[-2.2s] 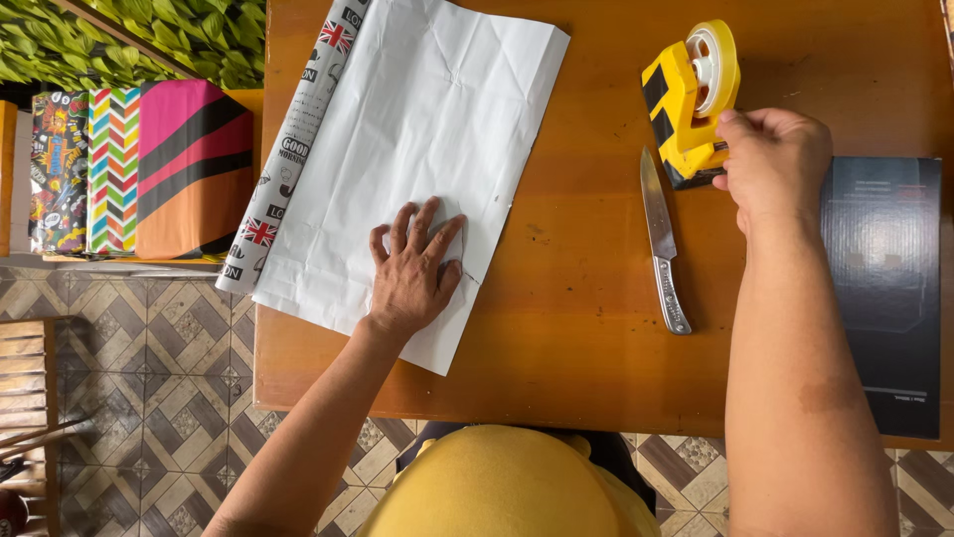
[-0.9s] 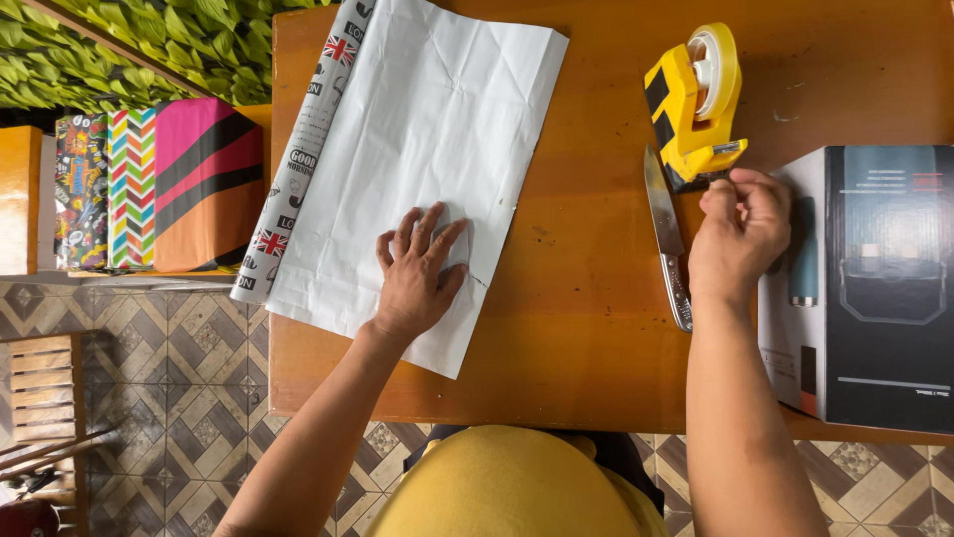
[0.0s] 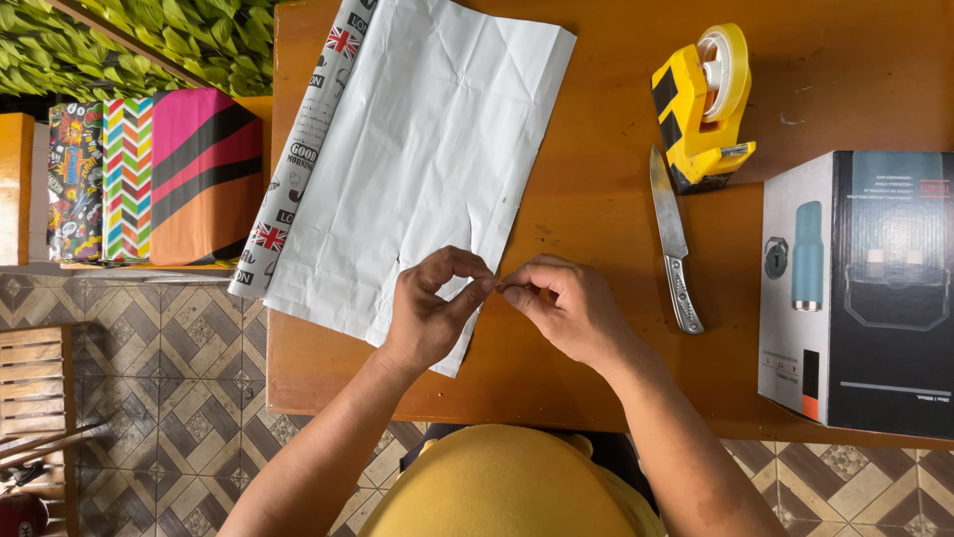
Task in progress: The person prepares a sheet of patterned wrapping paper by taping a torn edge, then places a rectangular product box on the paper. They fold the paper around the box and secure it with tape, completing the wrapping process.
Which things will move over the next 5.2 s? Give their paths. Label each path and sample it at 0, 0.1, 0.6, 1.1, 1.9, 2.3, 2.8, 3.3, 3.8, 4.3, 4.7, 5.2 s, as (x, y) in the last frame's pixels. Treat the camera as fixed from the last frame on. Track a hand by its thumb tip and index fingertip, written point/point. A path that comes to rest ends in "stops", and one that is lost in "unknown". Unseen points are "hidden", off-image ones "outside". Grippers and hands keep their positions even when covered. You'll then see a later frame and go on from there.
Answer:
piece of clear tape: (496, 283) (494, 278) (467, 271) (498, 237) (467, 241) (463, 240) (465, 248) (472, 244) (472, 236) hidden hidden hidden
left hand: (486, 284)/(483, 279) (470, 273)/(469, 269) (452, 269)/(453, 272) (437, 250)/(437, 224) (444, 284)/(462, 253) (447, 288)/(467, 262) (454, 295)/(469, 271) (464, 299)/(470, 271) (462, 301)/(469, 271) (457, 296)/(472, 271) (455, 297)/(470, 269) (448, 290)/(470, 272)
right hand: (504, 292)/(505, 285) (514, 295)/(518, 294) (476, 277)/(477, 270) (500, 230)/(515, 231) (482, 233)/(491, 234) (468, 228)/(477, 228) (469, 237)/(477, 234) (468, 235)/(478, 231) (474, 192)/(472, 191) (471, 222)/(496, 188) (467, 243)/(497, 186) (509, 181)/(519, 177)

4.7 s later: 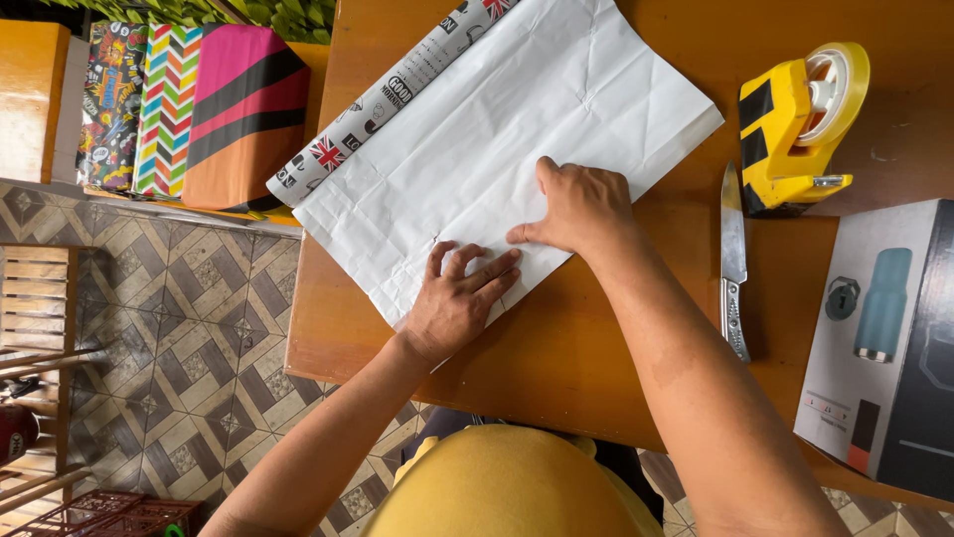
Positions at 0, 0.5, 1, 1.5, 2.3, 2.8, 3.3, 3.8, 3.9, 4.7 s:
London-print wrapping paper roll: (487, 161) (487, 161) (484, 182) (477, 176) (440, 163) (451, 158) stops
yellow tape dispenser: (796, 134) (796, 134) (784, 142) (646, 220) (640, 241) (656, 234) stops
piece of clear tape: hidden hidden hidden hidden hidden hidden hidden (661, 348) (640, 358) (513, 329)
left hand: (494, 295)/(515, 271) (488, 288)/(515, 273) (467, 287)/(489, 263) (475, 295)/(491, 266) (501, 285)/(501, 249) (497, 280)/(504, 242) (495, 285)/(507, 245) (495, 276)/(503, 246) (508, 290)/(515, 267) (500, 305)/(498, 303)
right hand: (514, 241)/(554, 187) (572, 185)/(583, 183) (754, 197)/(806, 181) (624, 279)/(668, 268) (659, 270)/(662, 280) (681, 309)/(672, 314) (677, 309)/(670, 319) (669, 356)/(657, 359) (650, 367)/(635, 365) (519, 348)/(545, 329)

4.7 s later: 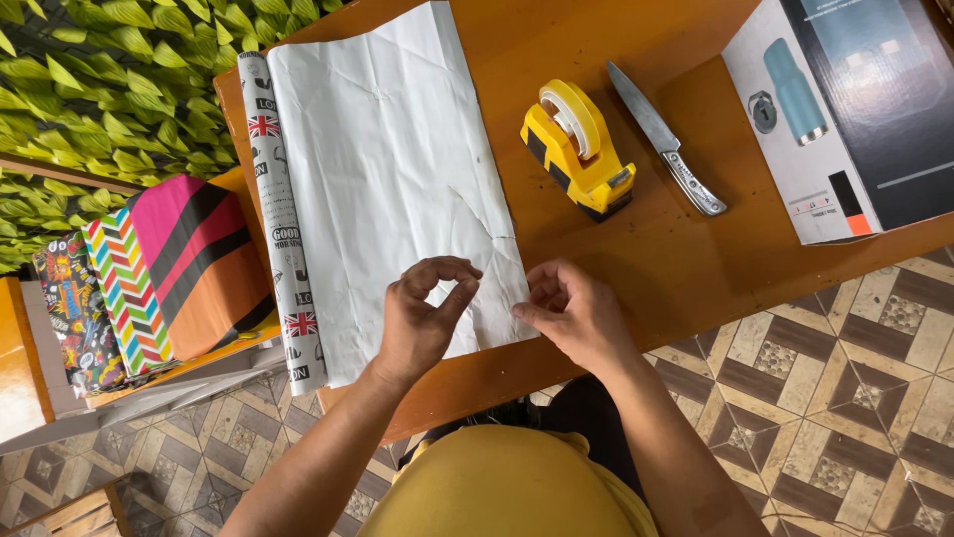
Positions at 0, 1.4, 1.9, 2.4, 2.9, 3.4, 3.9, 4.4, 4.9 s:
piece of clear tape: (498, 295) (473, 216) (476, 221) (475, 222) (473, 225) (474, 221) (479, 229) (486, 235) hidden
left hand: (473, 280)/(471, 279) (464, 205)/(457, 209) (467, 212)/(459, 213) (468, 215)/(453, 217) (467, 217)/(452, 218) (468, 216)/(452, 221) (476, 223)/(451, 220) (478, 236)/(467, 203) (481, 269)/(491, 239)
right hand: (513, 309)/(528, 282) (482, 226)/(482, 241) (481, 228)/(482, 246) (482, 231)/(482, 247) (478, 229)/(492, 250) (483, 260)/(476, 223) (492, 268)/(485, 234) (504, 273)/(497, 241) (643, 161)/(642, 148)

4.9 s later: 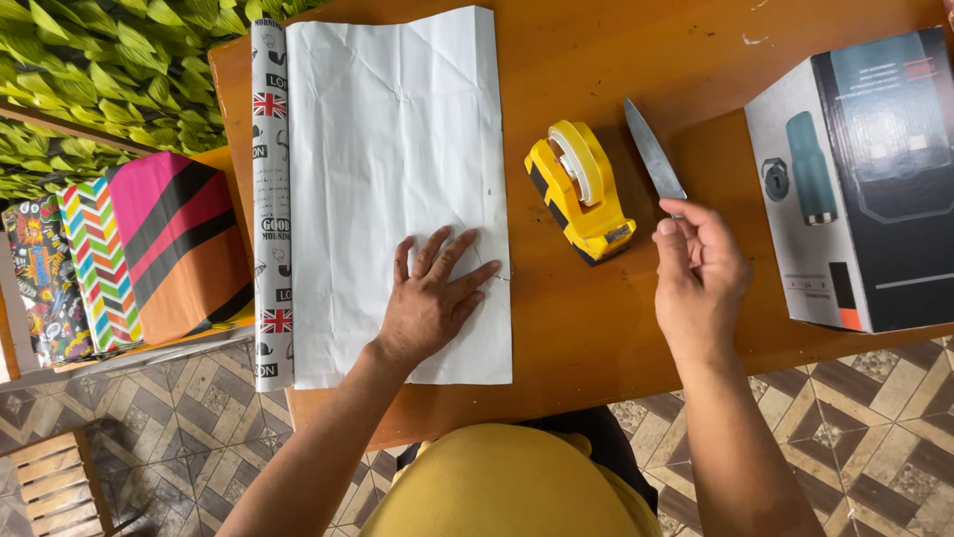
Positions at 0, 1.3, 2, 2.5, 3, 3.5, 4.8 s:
yellow tape dispenser: (577, 192) (594, 182) (583, 191) stops
piece of clear tape: hidden (624, 254) (560, 306) (484, 330) (492, 297) (496, 274) (499, 274)
left hand: (481, 296)/(495, 267) (618, 257)/(607, 229) (555, 323)/(553, 291) (461, 328)/(460, 326) (476, 302)/(474, 300) (479, 276)/(473, 287) (492, 275)/(459, 258)
right hand: (663, 219)/(664, 205) (634, 250)/(630, 257) (562, 318)/(565, 316) (493, 349)/(496, 315) (501, 301)/(511, 309) (504, 274)/(512, 287) (501, 275)/(540, 285)

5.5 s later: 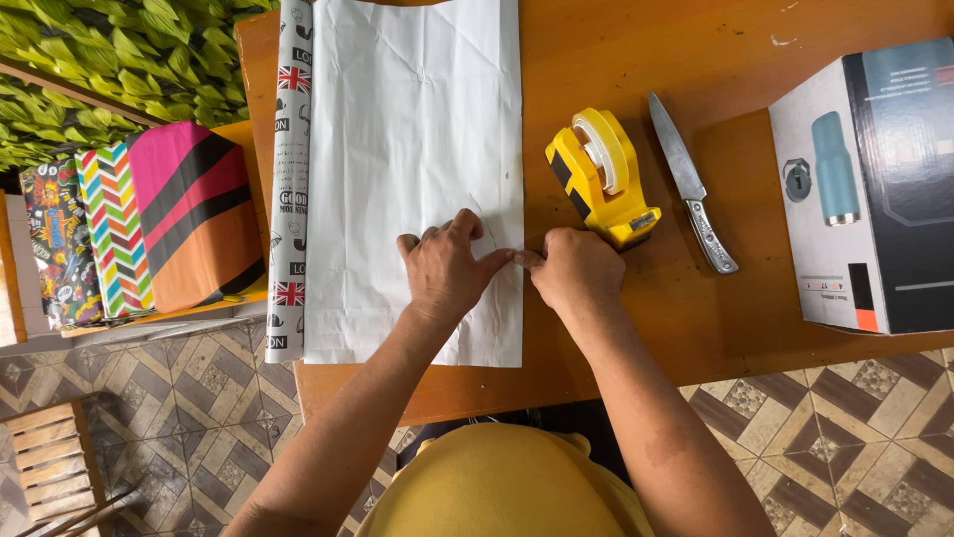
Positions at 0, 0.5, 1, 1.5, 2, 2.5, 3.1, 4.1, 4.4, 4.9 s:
London-print wrapping paper roll: (398, 182) (398, 182) (398, 182) (398, 182) (393, 182) (416, 174) (418, 177) (436, 201) (429, 213) (426, 215)
left hand: (511, 258)/(474, 242) (505, 299)/(508, 251) (501, 245)/(552, 230) (510, 237)/(544, 212) (495, 235)/(499, 241) (518, 256)/(514, 245) (522, 257)/(521, 253) (498, 234)/(527, 192) (441, 285)/(456, 249) (457, 299)/(453, 245)
right hand: (513, 257)/(552, 267) (531, 249)/(545, 267) (539, 293)/(551, 290) (506, 311)/(538, 309) (507, 299)/(537, 260) (536, 279)/(556, 268) (534, 277)/(539, 280) (552, 249)/(557, 255) (550, 250)/(559, 256) (547, 255)/(554, 258)

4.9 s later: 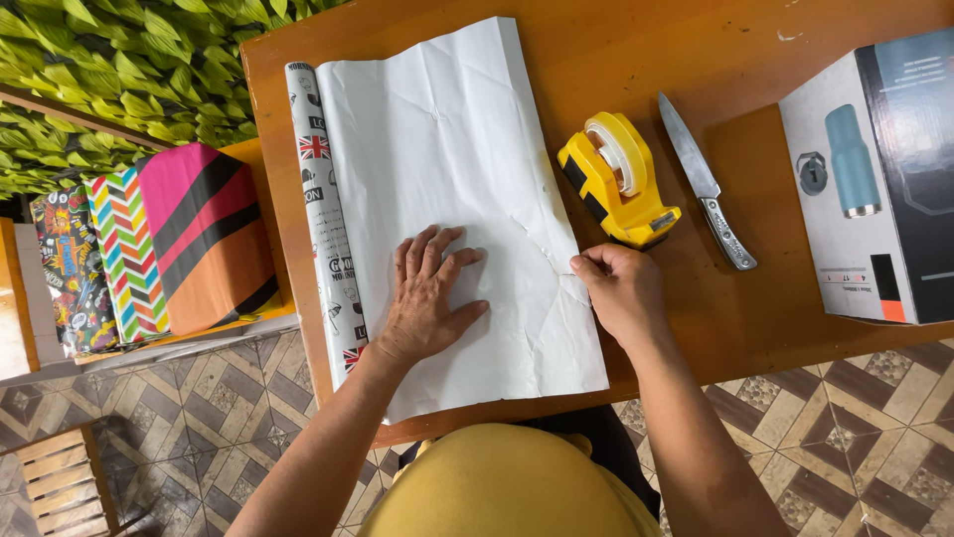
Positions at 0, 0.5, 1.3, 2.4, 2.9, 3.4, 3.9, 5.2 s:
London-print wrapping paper roll: (444, 224) (421, 224) (437, 227) (439, 227) (442, 225) (442, 227) (437, 235) (378, 243)
left hand: (485, 307)/(478, 254) (467, 292)/(469, 253) (482, 318)/(481, 261) (484, 321)/(482, 268) (481, 307)/(486, 271) (473, 302)/(479, 271) (465, 299)/(471, 277) (294, 350)/(354, 291)
right hand: (573, 260)/(579, 262) (595, 250)/(521, 255) (555, 242)/(497, 259) (519, 258)/(480, 277) (535, 274)/(507, 292) (542, 287)/(506, 290) (519, 325)/(511, 308) (420, 309)/(405, 281)

